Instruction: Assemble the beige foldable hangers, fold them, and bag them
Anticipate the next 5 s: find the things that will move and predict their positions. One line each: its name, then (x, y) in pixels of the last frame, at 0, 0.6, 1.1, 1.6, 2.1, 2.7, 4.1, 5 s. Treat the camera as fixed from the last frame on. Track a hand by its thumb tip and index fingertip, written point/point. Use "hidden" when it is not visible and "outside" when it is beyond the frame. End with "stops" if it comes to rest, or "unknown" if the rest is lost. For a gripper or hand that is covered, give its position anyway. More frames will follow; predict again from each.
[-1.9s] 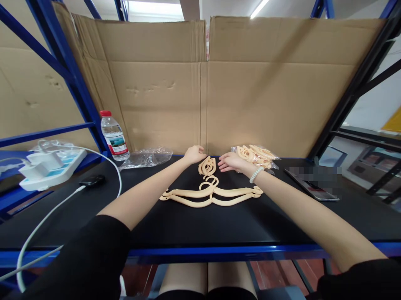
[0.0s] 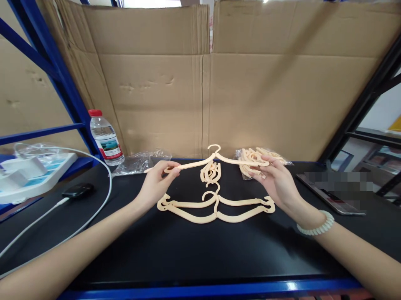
beige foldable hanger: (214, 157) (228, 170) (233, 171) (220, 160) (218, 167) (212, 170) (209, 203) (216, 203)
left hand: (180, 169)/(180, 168) (183, 175)/(185, 173) (186, 179)/(189, 177) (181, 174)/(182, 172) (169, 163)/(144, 140) (186, 181)/(172, 145) (204, 184)/(205, 182) (215, 194)/(214, 185)
right hand: (259, 164)/(264, 158) (266, 159)/(279, 145) (268, 156)/(274, 147) (248, 171)/(246, 161) (246, 176)/(246, 172) (244, 179)/(244, 173) (218, 197)/(218, 200) (218, 186)/(217, 192)

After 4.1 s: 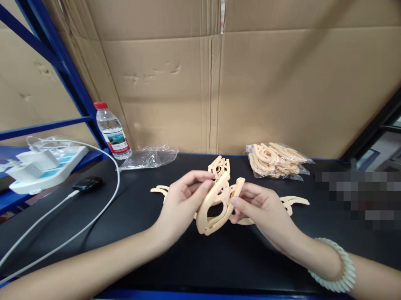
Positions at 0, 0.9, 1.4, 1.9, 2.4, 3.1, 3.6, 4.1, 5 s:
beige foldable hanger: (219, 205) (227, 204) (234, 158) (224, 164) stops
beige foldable hanger: (227, 218) (227, 218) (227, 218) (227, 218) (227, 218) (229, 217) (228, 225) (230, 173) (239, 172)
left hand: (214, 184)/(214, 180) (226, 195)/(223, 184) (221, 173)/(225, 162) (221, 170)/(221, 165) (214, 170)/(213, 161) (180, 213)/(187, 204) (182, 206)/(183, 208) (173, 172)/(177, 173) (187, 189)/(190, 191)
right hand: (229, 198)/(228, 201) (229, 186)/(227, 192) (232, 145)/(231, 147) (220, 156)/(221, 157) (225, 151)/(226, 151) (291, 220)/(285, 206) (284, 209)/(282, 211) (294, 172)/(291, 169) (286, 171)/(284, 160)

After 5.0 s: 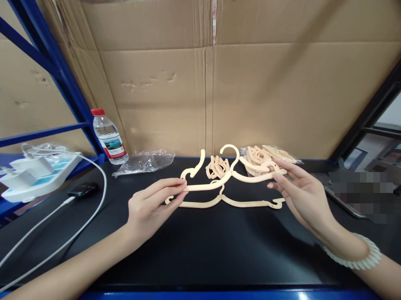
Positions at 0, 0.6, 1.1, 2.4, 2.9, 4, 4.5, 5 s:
beige foldable hanger: (231, 173) (228, 178) (224, 202) (222, 204) (219, 210) (195, 164) (198, 172) (197, 168)
left hand: (183, 191)/(186, 193) (182, 188)/(181, 183) (199, 177)/(197, 173) (218, 195)/(216, 191) (223, 195)/(224, 196) (201, 152)/(199, 152) (195, 172)/(194, 168) (188, 207)/(189, 210)
right hand: (275, 172)/(274, 161) (272, 174)/(268, 166) (254, 169)/(250, 161) (223, 198)/(227, 204) (218, 202)/(215, 205) (258, 155)/(248, 165) (275, 168)/(272, 171) (266, 206)/(266, 209)

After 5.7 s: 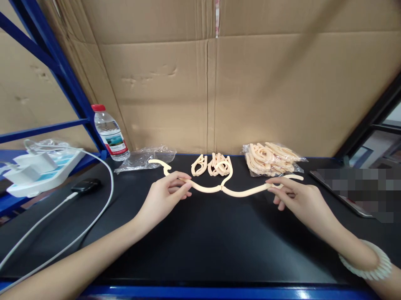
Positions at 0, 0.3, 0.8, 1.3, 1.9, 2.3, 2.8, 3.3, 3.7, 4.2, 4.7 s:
beige foldable hanger: (222, 187) (221, 184) (222, 186) (218, 186) (222, 179) (223, 181) (226, 193) (226, 198) (225, 196) (225, 205) (220, 214)
left hand: (193, 184)/(191, 183) (194, 183)/(189, 182) (193, 182)/(186, 179) (188, 178)/(161, 152) (189, 177)/(179, 153) (189, 177)/(182, 160) (216, 182)/(213, 168) (217, 192)/(216, 182) (216, 192)/(218, 182) (221, 198)/(223, 190) (222, 193)/(221, 201)
right hand: (269, 188)/(266, 186) (270, 187)/(268, 178) (270, 184)/(266, 176) (261, 196)/(256, 183) (263, 191)/(261, 180) (266, 187)/(266, 177) (239, 176)/(238, 185) (231, 196)/(230, 202) (231, 193)/(232, 201) (224, 205)/(225, 213) (219, 213)/(223, 220)

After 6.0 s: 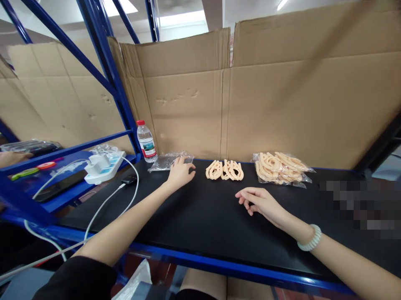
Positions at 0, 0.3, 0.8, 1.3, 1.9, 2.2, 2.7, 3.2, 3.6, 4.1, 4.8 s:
clear plastic bag: (170, 162) (171, 162) (181, 188) (214, 228) (233, 221) (232, 216) (233, 214) (236, 217) (233, 216) (238, 216) (238, 216)
left hand: (195, 171)/(195, 168) (181, 173)/(180, 161) (165, 203)/(169, 206) (200, 205)/(208, 198) (219, 210)/(224, 194) (226, 227)/(228, 226) (234, 221)/(234, 227) (208, 223)/(216, 224) (212, 224)/(214, 226) (222, 230)/(219, 223) (217, 224)/(217, 220)
right hand: (239, 192)/(236, 198) (238, 192)/(235, 199) (244, 184)/(241, 191) (237, 202)/(233, 191) (256, 236)/(253, 230) (255, 227)/(256, 233) (249, 225)/(251, 224) (263, 220)/(257, 221) (255, 210)/(253, 210) (239, 162)/(228, 163) (235, 169)/(229, 165)

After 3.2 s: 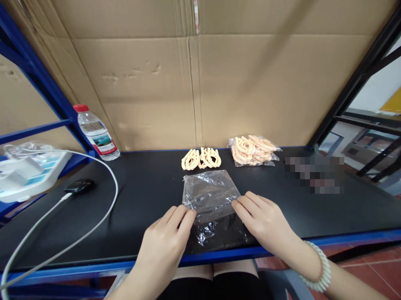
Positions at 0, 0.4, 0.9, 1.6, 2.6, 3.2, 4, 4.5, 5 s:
beige foldable hanger: (214, 157) (214, 157) (214, 157) (213, 160) (254, 208) (243, 214) (213, 204) (212, 193) (208, 190)
clear plastic bag: (214, 208) (211, 208) (215, 207) (214, 206) (210, 202) (202, 202) (197, 211) (197, 211) (204, 215)
left hand: (184, 222)/(194, 221) (188, 222)/(191, 224) (200, 226)/(196, 219) (194, 221)/(194, 217) (214, 228)/(217, 229) (233, 253)/(231, 232) (233, 268)/(233, 249) (231, 265)/(234, 252) (196, 249)/(204, 223)
right hand: (240, 206)/(235, 207) (232, 197)/(231, 198) (215, 150)/(204, 152) (212, 157)/(206, 154) (274, 201)/(275, 199) (264, 226)/(257, 220) (233, 212)/(229, 211) (228, 204)/(229, 207) (228, 198)/(227, 202)

